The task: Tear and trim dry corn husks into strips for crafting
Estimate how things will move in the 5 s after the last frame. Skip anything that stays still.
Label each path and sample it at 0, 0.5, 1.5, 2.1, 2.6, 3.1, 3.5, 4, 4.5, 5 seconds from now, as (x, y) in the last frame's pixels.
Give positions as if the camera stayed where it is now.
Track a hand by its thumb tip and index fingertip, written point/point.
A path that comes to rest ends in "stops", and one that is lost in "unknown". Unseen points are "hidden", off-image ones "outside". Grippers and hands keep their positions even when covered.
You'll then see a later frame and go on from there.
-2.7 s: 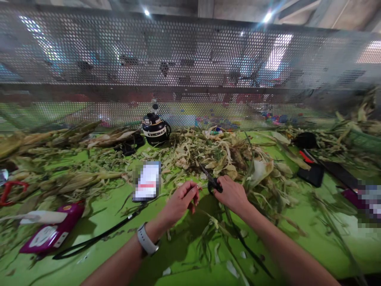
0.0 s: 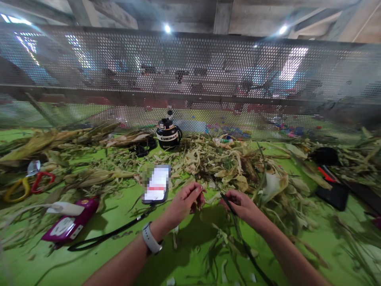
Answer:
black scissors: (224, 199) (224, 194) (224, 188) stops
small corn husk craft piece: (203, 188) (206, 192) (215, 206) (214, 204) (222, 221) (218, 201) (217, 205) (215, 205) (214, 206) (216, 210)
left hand: (203, 188)/(202, 195) (207, 192)/(207, 196) (214, 210)/(216, 215) (213, 206)/(211, 217) unknown
right hand: (219, 203)/(225, 206) (228, 197)/(231, 198) (217, 206)/(218, 216) (217, 205)/(217, 212) (231, 189)/(230, 197) (233, 197)/(230, 205) (225, 201)/(225, 210) (220, 204)/(222, 214) stops

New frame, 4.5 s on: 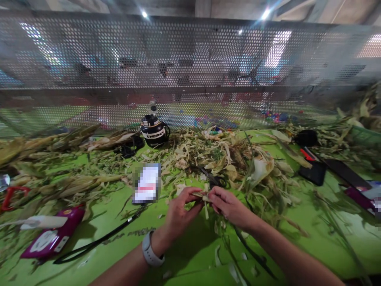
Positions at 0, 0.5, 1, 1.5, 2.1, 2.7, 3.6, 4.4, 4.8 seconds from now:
small corn husk craft piece: (205, 197) (207, 201) (203, 196) (202, 202) (215, 198) (207, 189) (204, 191) (209, 193) (210, 194)
left hand: (203, 204)/(202, 192) (205, 207)/(202, 195) (207, 204)/(200, 190) (210, 213)/(204, 196) (214, 217)/(219, 202) (208, 199)/(212, 195) (206, 200)/(208, 195) (210, 203)/(211, 211) (209, 201)/(209, 214)
right hand: (208, 196)/(213, 206) (207, 197)/(212, 206) (206, 199)/(211, 201) (205, 206)/(215, 215) (215, 185)/(216, 195) (207, 195)/(206, 201) (203, 199)/(204, 205) (211, 199)/(204, 192) (212, 198)/(208, 191)

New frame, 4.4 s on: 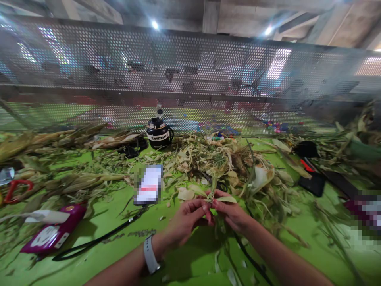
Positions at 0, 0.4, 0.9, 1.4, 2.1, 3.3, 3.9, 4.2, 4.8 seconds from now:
small corn husk craft piece: (211, 197) (211, 198) (213, 201) (212, 202) (189, 192) (184, 190) (180, 186) (179, 186) (186, 185)
thin green strand: hidden hidden hidden hidden hidden (241, 136) (251, 89) outside (195, 184)
left hand: (212, 207)/(212, 215) (211, 205)/(209, 218) (212, 207)/(211, 217) (207, 206)/(212, 209) (192, 184)/(190, 187) (185, 180)/(184, 181) (184, 177)/(182, 178) (183, 176)/(181, 178) (185, 176)/(185, 179)
right hand: (213, 203)/(205, 196) (214, 202)/(209, 195) (214, 210)/(209, 200) (209, 210)/(210, 199) (228, 170)/(225, 166) (232, 122)/(234, 125) (249, 65)/(250, 69) outside (200, 188)/(196, 191)

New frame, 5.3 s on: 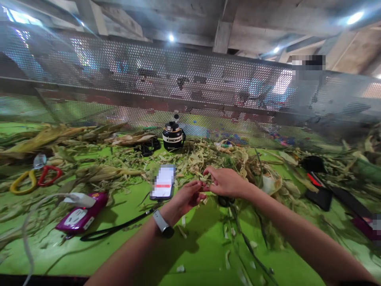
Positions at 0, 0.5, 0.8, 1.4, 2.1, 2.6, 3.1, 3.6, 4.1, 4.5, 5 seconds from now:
small corn husk craft piece: (204, 184) (206, 186) (208, 188) (211, 186) (211, 186) (215, 190) (217, 193) (219, 226) (209, 181) (204, 177) (203, 181)
left hand: (203, 184)/(204, 185) (207, 185)/(205, 188) (209, 186)/(206, 189) (208, 187)/(208, 188) (207, 187)/(208, 188) (212, 196)/(210, 205) (212, 193)/(211, 200) (213, 223)/(205, 230) (207, 185)/(204, 187) (204, 181)/(201, 186) (199, 183)/(199, 192)
right hand: (207, 186)/(204, 175) (209, 184)/(211, 184) (213, 177)/(216, 178) (213, 175)/(215, 177) (211, 176)/(213, 177) (215, 184)/(219, 183) (217, 182)/(218, 183) (225, 173)/(227, 174) (212, 190)/(205, 187) (209, 187)/(207, 194) (212, 196)/(208, 199)

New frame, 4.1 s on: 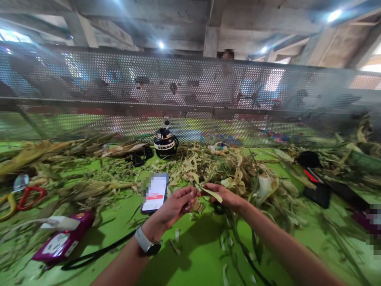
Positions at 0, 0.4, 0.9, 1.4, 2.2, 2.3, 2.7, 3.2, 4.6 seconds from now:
small corn husk craft piece: (201, 188) (197, 185) (196, 189) (209, 202) (193, 185) (194, 189) (194, 193) (196, 195) (188, 176)
left hand: (198, 194)/(196, 196) (196, 189)/(194, 194) (192, 191)/(193, 201) (197, 214)/(204, 219) (190, 189)/(190, 197) (190, 190)/(191, 199) (192, 197)/(192, 200) (190, 194)/(191, 196) (186, 185)/(185, 186)
right hand: (206, 199)/(198, 195) (201, 195)/(201, 203) (206, 204)/(203, 208) (216, 196)/(209, 197) (199, 199)/(198, 205) (199, 194)/(197, 203) (194, 202)/(200, 212) (197, 203)/(203, 212) (206, 184)/(211, 191)

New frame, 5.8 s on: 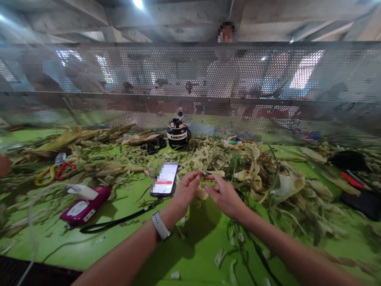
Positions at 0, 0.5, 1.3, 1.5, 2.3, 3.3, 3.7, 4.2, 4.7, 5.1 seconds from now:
small corn husk craft piece: (205, 178) (205, 180) (216, 188) (217, 188) (214, 187) (213, 190) (207, 193) (208, 192) (213, 188) (210, 187)
left hand: (203, 176)/(203, 175) (204, 179)/(205, 178) (210, 191)/(215, 189) (214, 192)/(215, 197) (212, 193)/(215, 189) (213, 193)/(215, 192) (212, 195)/(215, 194) (209, 195)/(216, 192) (212, 196)/(216, 196) (213, 195)/(214, 196)
right hand: (204, 187)/(203, 183) (202, 189)/(204, 191) (216, 173)/(218, 178) (215, 175)/(217, 179) (214, 177)/(217, 184) (215, 190)/(219, 197) (206, 195)/(219, 200) (207, 196)/(218, 200) (213, 185)/(218, 190) (213, 187)/(220, 191)

